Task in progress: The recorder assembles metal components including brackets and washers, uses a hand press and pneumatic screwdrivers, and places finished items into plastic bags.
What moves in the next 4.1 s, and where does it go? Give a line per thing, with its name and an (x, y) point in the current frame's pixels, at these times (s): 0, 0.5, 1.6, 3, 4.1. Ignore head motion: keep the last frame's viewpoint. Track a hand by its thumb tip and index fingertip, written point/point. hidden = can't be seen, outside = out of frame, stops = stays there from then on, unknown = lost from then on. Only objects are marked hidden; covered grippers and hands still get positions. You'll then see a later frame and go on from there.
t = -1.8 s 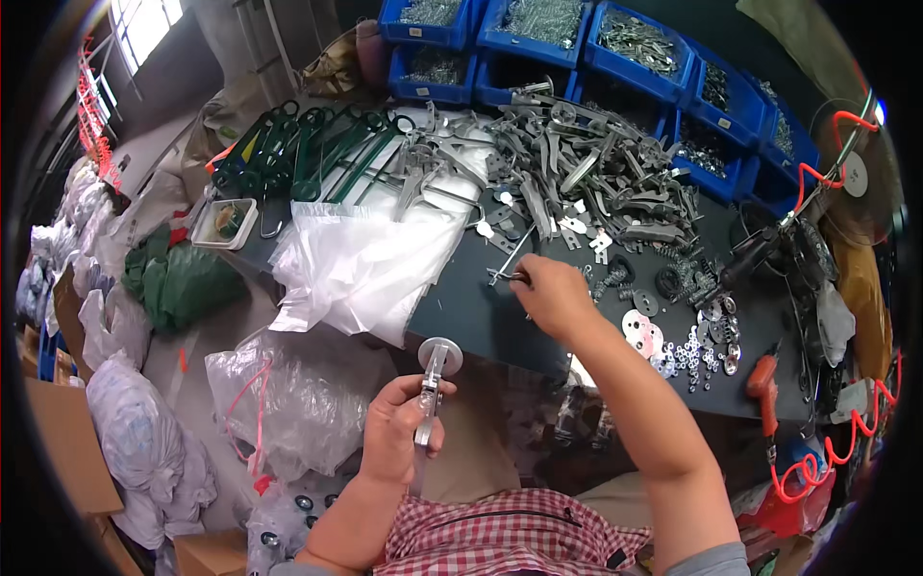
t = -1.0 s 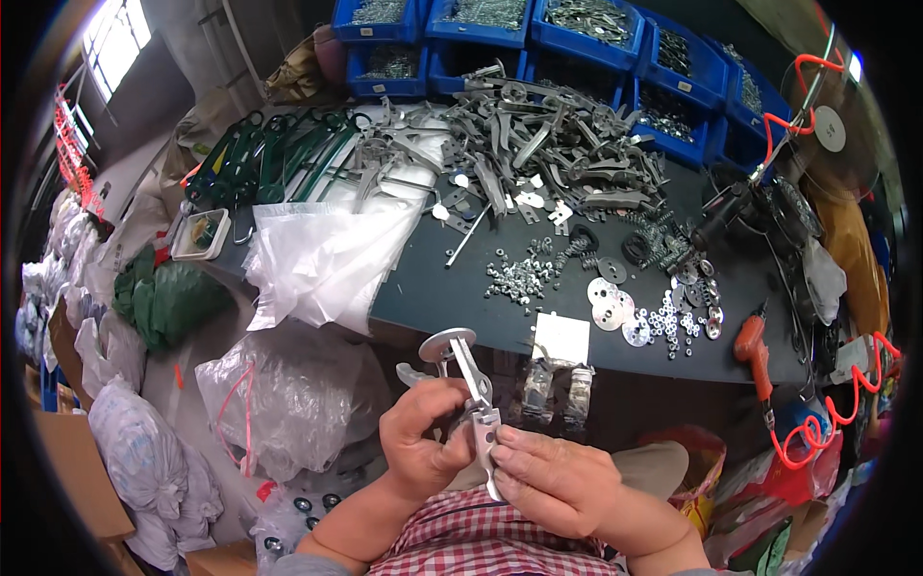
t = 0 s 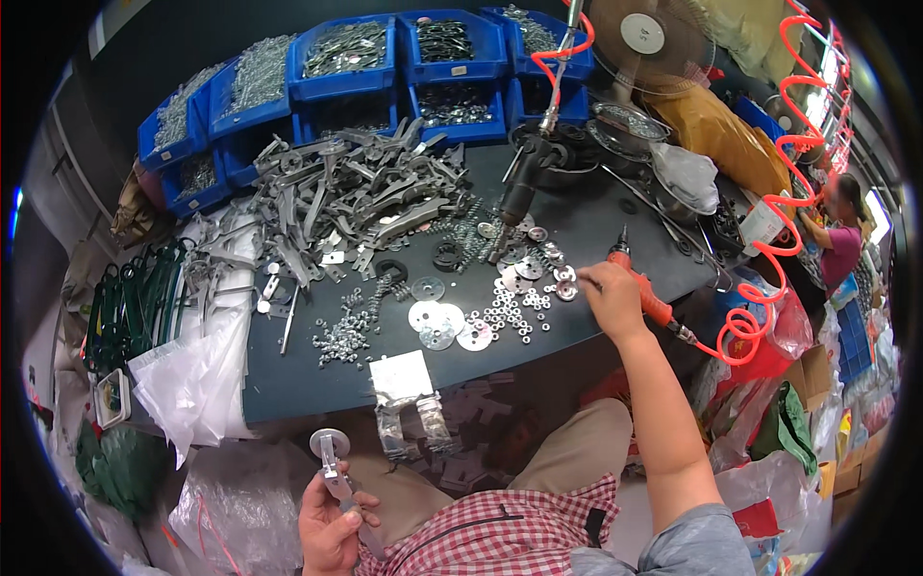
silver caulking gun handle: (335, 472) (362, 477) (396, 448) (455, 461) (369, 437)
flat metal release plate: (342, 492) (361, 496) hidden hidden hidden
long metal plunger rod: hidden hidden hidden (709, 329) (447, 452)
left hand: (356, 517)/(329, 467) (365, 517)/(348, 468) (398, 518)/(395, 450) (450, 525)/(432, 454) (414, 476)/(399, 438)
right hand: (581, 285)/(580, 277) (509, 296)/(502, 285) (448, 442)/(442, 424) (732, 387)/(721, 389) (491, 480)/(470, 477)

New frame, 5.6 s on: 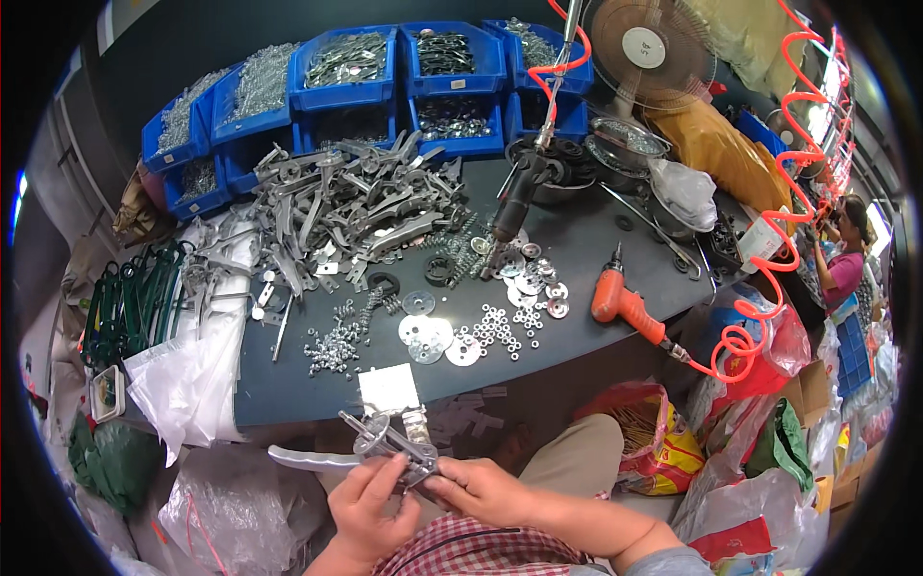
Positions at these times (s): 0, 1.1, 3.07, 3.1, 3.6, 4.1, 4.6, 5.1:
silver caulking gun handle: (372, 449) (384, 458) (394, 460) stops
long metal plunger rod: (392, 444) (439, 502) hidden hidden hidden hidden hidden hidden
black rubber ring: (440, 271) (440, 271) (456, 264) (457, 263) (472, 312) (467, 309) (439, 408) (398, 434)
green caulking gun frame: hidden hidden (162, 292) (162, 292) (162, 292) (163, 287) (260, 416) (254, 421)
left hand: (407, 495)/(398, 455) (393, 502)/(412, 480) (373, 511)/(371, 491) (341, 500)/(336, 485) (192, 341)/(207, 351) (175, 322)/(166, 327) (288, 503)/(318, 482) (341, 486)/(344, 481)
right hand: (432, 481)/(433, 481) (550, 267)/(553, 255) (461, 278)/(459, 259) (464, 279)/(462, 261) (485, 313)/(484, 310) (481, 311)/(479, 308) (451, 401)/(446, 385) (412, 444)/(418, 394)

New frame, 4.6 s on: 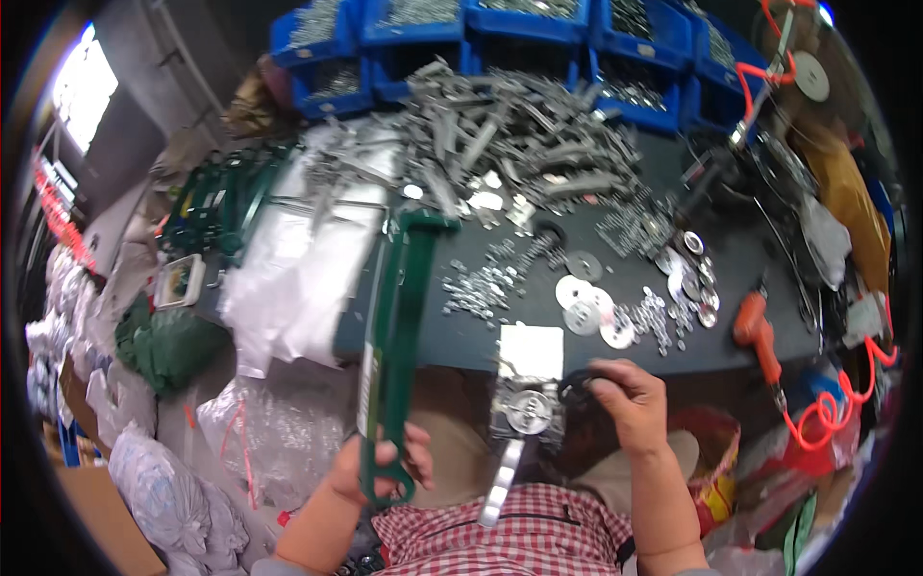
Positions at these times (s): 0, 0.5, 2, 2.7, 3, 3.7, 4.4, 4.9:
black rubber ring: (581, 389) (534, 407) (529, 411) hidden hidden hidden hidden hidden
green caulking gun frame: (395, 357) (376, 359) (358, 394) (412, 359) (407, 384) (425, 384) (388, 386) (375, 379)
flat perforated metal disc: (583, 317) (583, 317) (583, 317) (583, 317) (583, 317) (585, 325) (534, 411) (535, 414)
left hand: (379, 452)/(420, 434) (442, 443)/(446, 438) (464, 427)/(469, 415) (513, 382)/(518, 376) (501, 420)/(518, 381) (532, 448)/(519, 381) (536, 449)/(524, 382) (455, 365)/(459, 344)
right hand: (596, 385)/(595, 366) (544, 420)/(570, 369) (524, 441)/(539, 391) (522, 440)/(542, 383) (521, 437)/(545, 385) (590, 332)/(603, 326) (543, 401)/(554, 370) (758, 366)/(774, 341)

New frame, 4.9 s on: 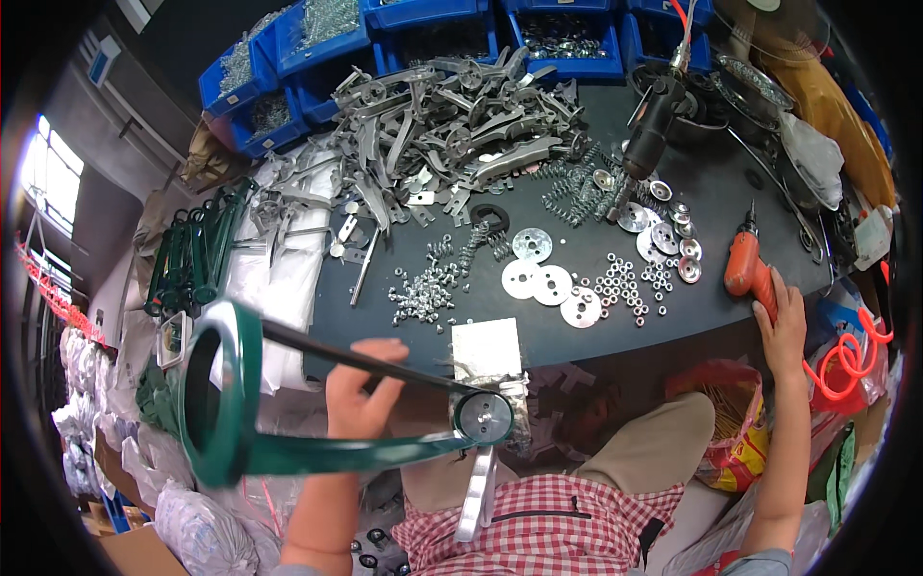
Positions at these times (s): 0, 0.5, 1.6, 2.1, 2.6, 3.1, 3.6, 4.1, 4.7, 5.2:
green caulking gun frame: (325, 403) (325, 403) (325, 403) (292, 447) (290, 457) (297, 400) (307, 413) (303, 368) (423, 338) (372, 418)
orange pneumatic screwdriver: (747, 268) (795, 334) (580, 484) (542, 383) (580, 399) (627, 391) (469, 404) (441, 395) (561, 363) (698, 423)
left hand: (402, 375)/(401, 353) (460, 292)/(461, 290) (451, 344)/(481, 333) (467, 414)/(473, 370) (473, 410)/(476, 382) (473, 407)/(486, 377) (461, 407)/(476, 384) (450, 405)/(466, 387) (466, 405)/(461, 377) (378, 281)/(381, 271)
right hand: (760, 306)/(773, 275) (758, 368)/(759, 326) (545, 480)/(559, 447) (504, 414)/(518, 360) (539, 441)/(544, 384) (621, 454)/(604, 404) (534, 443)/(556, 395) (474, 450)/(574, 436) (555, 461)/(560, 399) (655, 455)/(659, 409)

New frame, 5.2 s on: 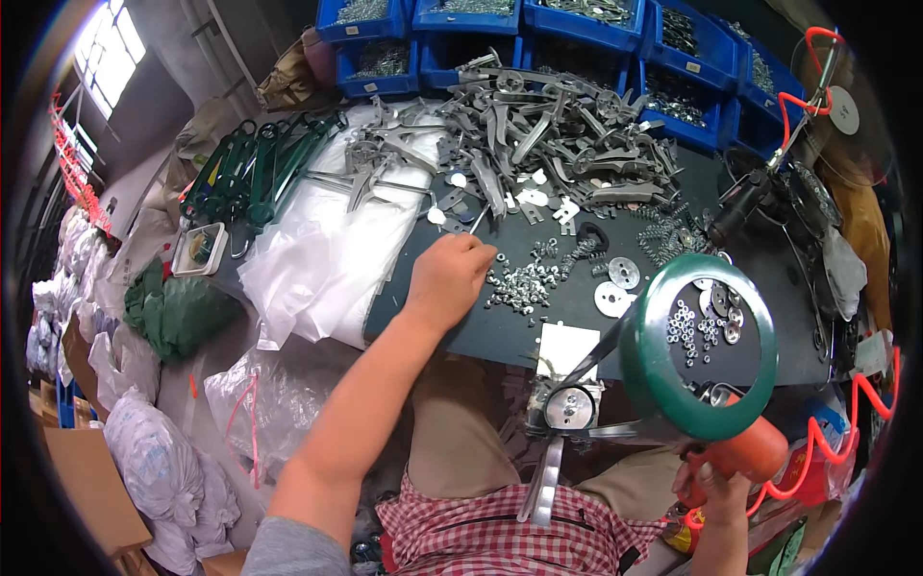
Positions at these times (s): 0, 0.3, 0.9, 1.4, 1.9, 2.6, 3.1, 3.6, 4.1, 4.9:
green caulking gun frame: (663, 367) (663, 367) (663, 367) (663, 367) (454, 396) (398, 357) (402, 320) (437, 346) (420, 362) (422, 353)
orange pneumatic screwdriver: (740, 444) (725, 447) (687, 481) (674, 499) (698, 501) (574, 394) (563, 389) (764, 348) stops
left hand: (482, 261)/(489, 252) (502, 262)/(505, 262) (586, 335)/(584, 324) (589, 356)/(588, 342) (532, 352)/(554, 323) (565, 434)/(568, 395) (563, 432)/(557, 389) (560, 436)/(552, 368) (562, 440)/(541, 368) (562, 439)/(547, 374)
right hand: (701, 467)/(698, 436) (679, 468)/(681, 434) (649, 484)/(644, 456) (637, 497)/(636, 465) (641, 505)/(659, 463) (649, 448)/(678, 446) (638, 457)/(657, 441) (761, 373)/(780, 345) (725, 343)/(740, 326) (716, 351)/(731, 331)

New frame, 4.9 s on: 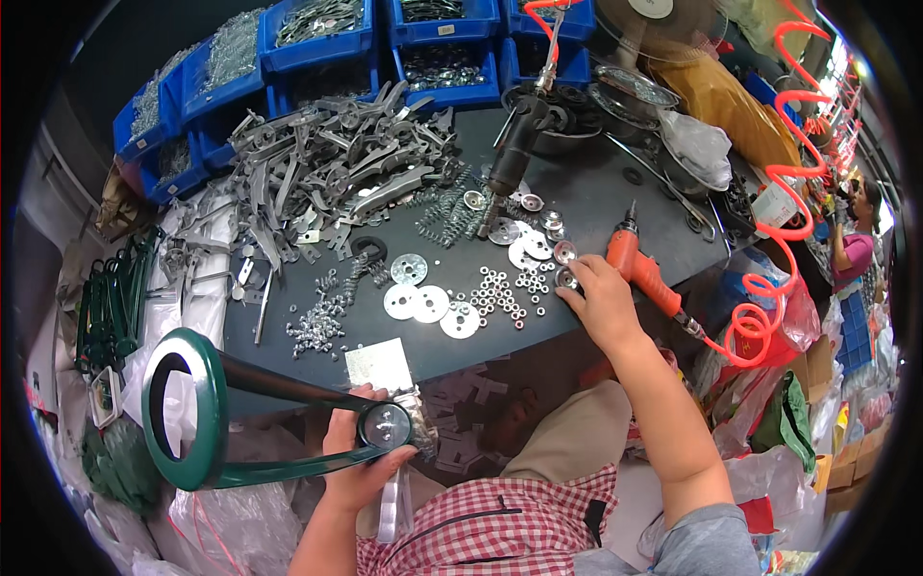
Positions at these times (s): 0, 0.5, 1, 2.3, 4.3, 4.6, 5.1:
silver caulking gun handle: (394, 475) (394, 475) (394, 475) (300, 555) (372, 485) (371, 487) (380, 473)
green caulking gun frame: (260, 420) (261, 429) (286, 401) (95, 492) (310, 349) (306, 360) (268, 391)
flat perforated metal disc: (385, 425) (385, 425) hidden (235, 548) hidden hidden (378, 441)
shiny cupped metal washer: (568, 278) (544, 333) (390, 424) hidden (328, 273) (311, 304) (223, 359)
black pneumatic screwdriver: (516, 147) (516, 147) (516, 147) (516, 147) hidden hidden (594, 224)
right hand: (564, 294)/(571, 267) (541, 317)/(546, 324) (405, 399)/(414, 382) (531, 496)/(494, 500) unknown

